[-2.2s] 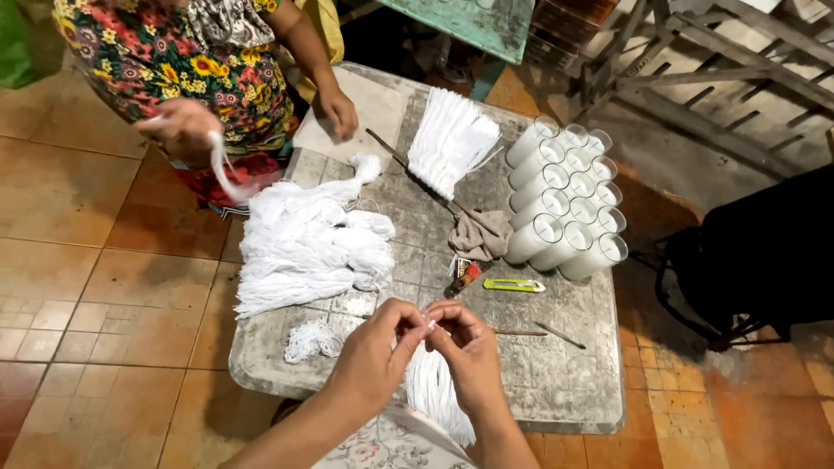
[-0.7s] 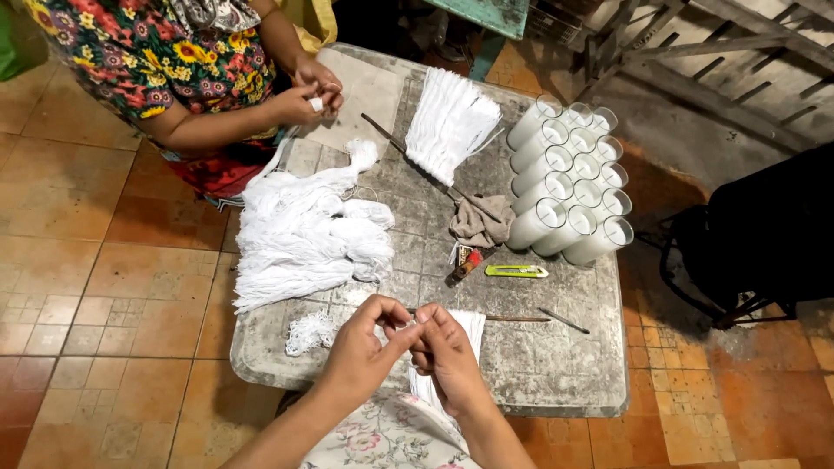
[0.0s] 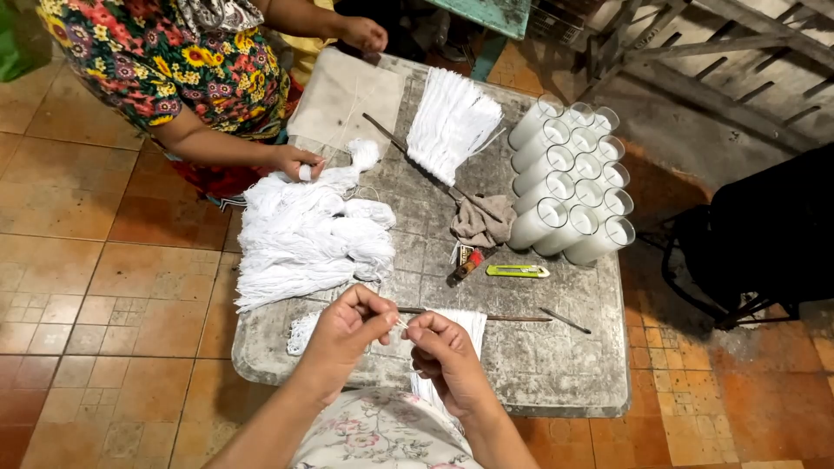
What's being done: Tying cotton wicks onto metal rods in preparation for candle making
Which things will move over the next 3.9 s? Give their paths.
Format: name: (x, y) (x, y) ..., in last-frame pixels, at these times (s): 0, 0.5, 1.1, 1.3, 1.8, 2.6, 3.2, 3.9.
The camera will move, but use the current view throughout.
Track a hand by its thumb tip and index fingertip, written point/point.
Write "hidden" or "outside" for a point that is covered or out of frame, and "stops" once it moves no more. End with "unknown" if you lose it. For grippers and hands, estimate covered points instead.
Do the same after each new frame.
white cotton wick string: (401, 327) (395, 324) (403, 333) (413, 332) (412, 329) (428, 313) (375, 329) (332, 337)
left hand: (397, 319)/(386, 316) (380, 312)/(363, 308) (399, 335)/(394, 330) (411, 352)/(409, 339) (403, 346)/(402, 333) (403, 347)/(405, 376) (323, 349)/(325, 353) (309, 339)/(315, 334)
right hand: (409, 329)/(413, 339) (413, 334)/(418, 340) (411, 334)/(412, 341) (412, 327)/(419, 331) (418, 323)/(417, 318) (475, 280)/(433, 266) (414, 314)/(410, 322) (347, 330)/(356, 326)

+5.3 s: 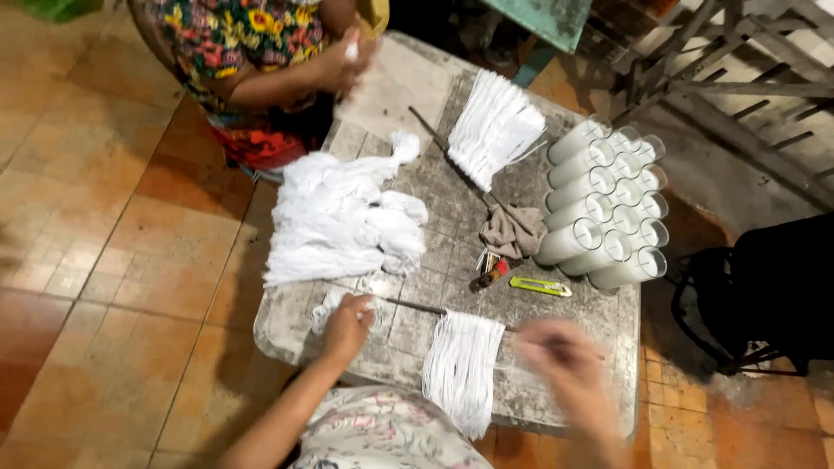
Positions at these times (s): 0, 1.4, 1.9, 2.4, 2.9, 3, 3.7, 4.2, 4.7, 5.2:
white cotton wick string: (369, 306) (442, 323) (445, 335) (455, 342) (459, 344) (465, 346) (467, 317) (459, 318) (454, 340) (455, 321)
left hand: (371, 312)/(373, 299) (432, 322)/(434, 329) (445, 337)/(442, 343) (442, 340)/(438, 348) (441, 344)/(443, 349) (433, 349)/(441, 348) (443, 297)/(454, 291) (441, 314)/(450, 308) (419, 324)/(422, 337) (416, 310)/(420, 311)
right hand: (528, 354)/(538, 336) (456, 322)/(446, 329) (451, 326)/(445, 326) (473, 315)/(469, 318) (486, 313)/(487, 317) (516, 312)/(521, 317) (491, 341)/(494, 348) (467, 330)/(465, 337) (481, 342)/(475, 340) (476, 332)/(476, 337)

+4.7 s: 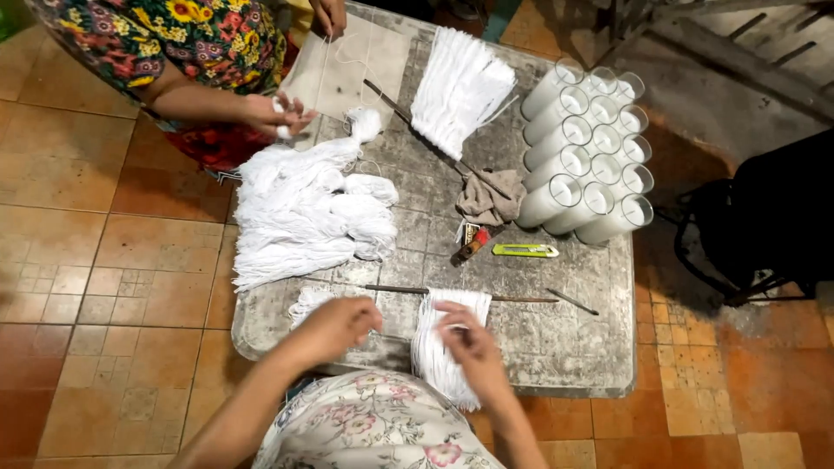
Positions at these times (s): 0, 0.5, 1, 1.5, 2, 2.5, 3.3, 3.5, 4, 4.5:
white cotton wick string: (410, 331) (405, 312) (389, 336) (405, 341) (402, 346) (399, 349) (401, 349) (400, 348) (400, 345) (407, 304)
left hand: (370, 320)/(377, 332) (356, 309)/(364, 309) (370, 304)/(367, 300) (408, 322)/(413, 296) (394, 349)/(398, 286) (390, 331)/(388, 277) (397, 329)/(395, 331) (400, 333)/(396, 334) (393, 336)/(398, 333) (349, 318)/(356, 301)
right hand: (440, 329)/(435, 327) (431, 320)/(433, 325) (403, 339)/(403, 342) (408, 330)/(405, 323) (398, 331)/(395, 328) (396, 332)/(394, 334) (405, 327)/(402, 322) (406, 328)/(402, 322) (403, 329)/(402, 323) (505, 294)/(501, 293)

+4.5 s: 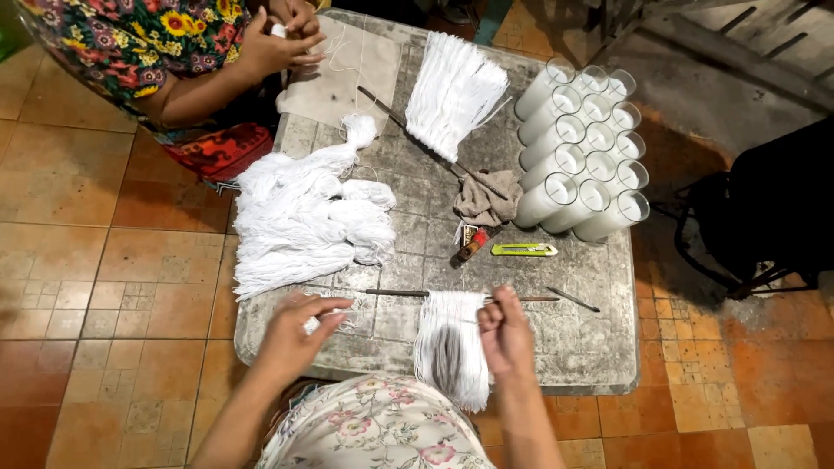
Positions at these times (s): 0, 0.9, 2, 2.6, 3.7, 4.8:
white cotton wick string: (404, 305) (408, 298) (391, 325) (379, 320) (413, 318) (402, 319)
left hand: (346, 321)/(353, 303) (333, 284)/(340, 282) (396, 322)/(396, 318) (401, 331)/(392, 319) (410, 331)/(410, 314) (387, 311)/(387, 312)
right hand: (501, 291)/(497, 290) (501, 315)/(505, 313) (396, 333)/(396, 323) (417, 326)/(419, 319) (422, 317)/(420, 329) (416, 316)/(417, 328)

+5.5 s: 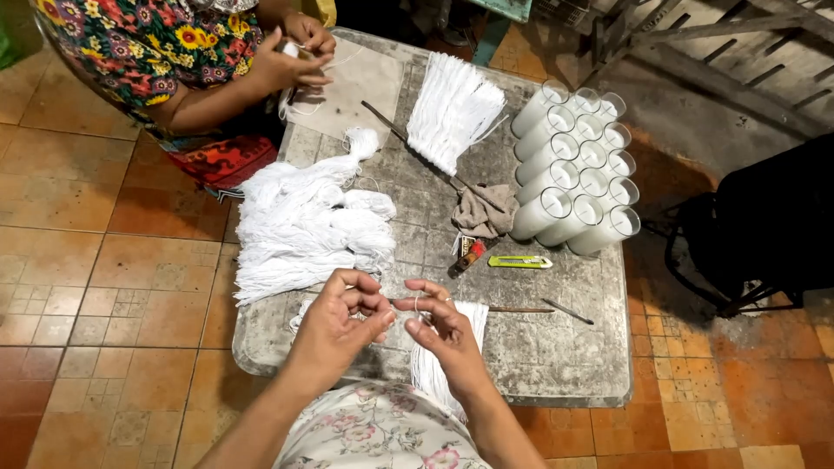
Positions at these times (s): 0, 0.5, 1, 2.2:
left hand: (392, 316)/(378, 292) (390, 310)/(380, 277) (388, 314)/(381, 290) (370, 341)/(378, 358)
right hand: (406, 325)/(398, 309) (398, 323)/(399, 323) (415, 315)/(417, 314) (426, 277)/(398, 272)

